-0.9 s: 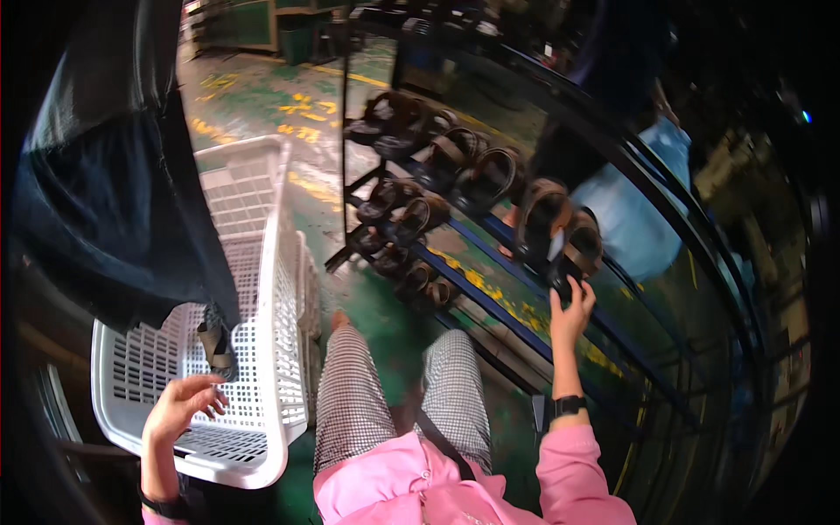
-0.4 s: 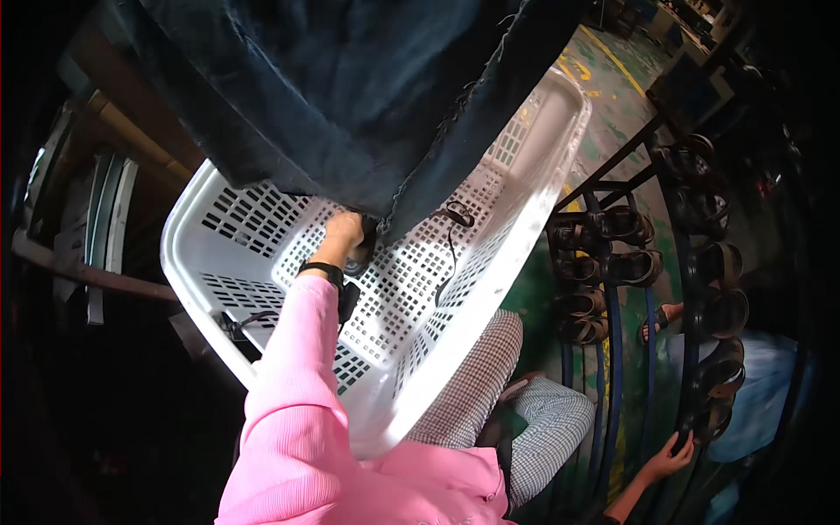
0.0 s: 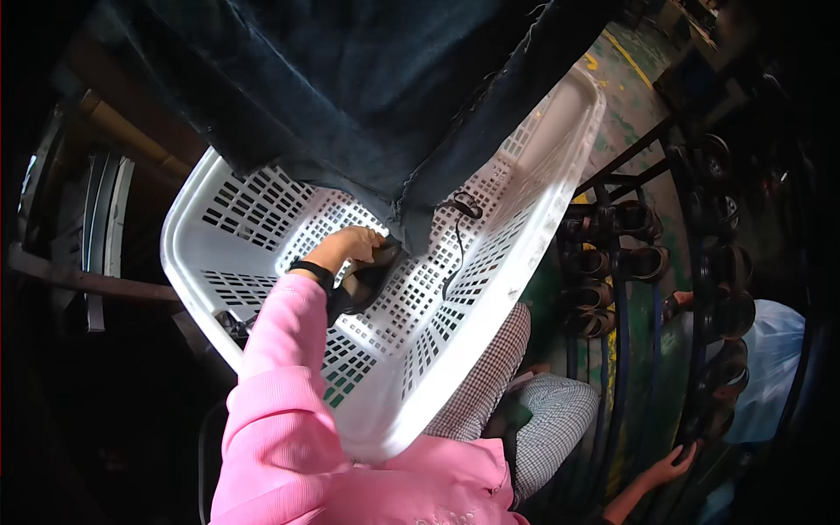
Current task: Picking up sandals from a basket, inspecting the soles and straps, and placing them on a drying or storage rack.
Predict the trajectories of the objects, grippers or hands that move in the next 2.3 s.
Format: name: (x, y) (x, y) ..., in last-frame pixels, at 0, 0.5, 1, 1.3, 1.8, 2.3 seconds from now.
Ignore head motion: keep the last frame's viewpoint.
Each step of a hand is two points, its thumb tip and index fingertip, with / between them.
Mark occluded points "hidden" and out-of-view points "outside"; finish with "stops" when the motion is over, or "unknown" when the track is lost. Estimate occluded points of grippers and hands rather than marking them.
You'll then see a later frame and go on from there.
brown strap sandal with black sole: (371, 273) (396, 316) (525, 429) (584, 417) (582, 431) (582, 429)
left hand: (372, 262)/(378, 247) (327, 344)/(337, 336) (494, 492)/(524, 484) (495, 483)/(519, 482) (478, 450)/(491, 446) (472, 442)/(482, 439)
right hand: (684, 445)/(696, 440) (599, 403)/(600, 385) (534, 462)/(556, 420) (571, 464)/(586, 435) (568, 451)/(544, 437) (569, 447)/(545, 433)

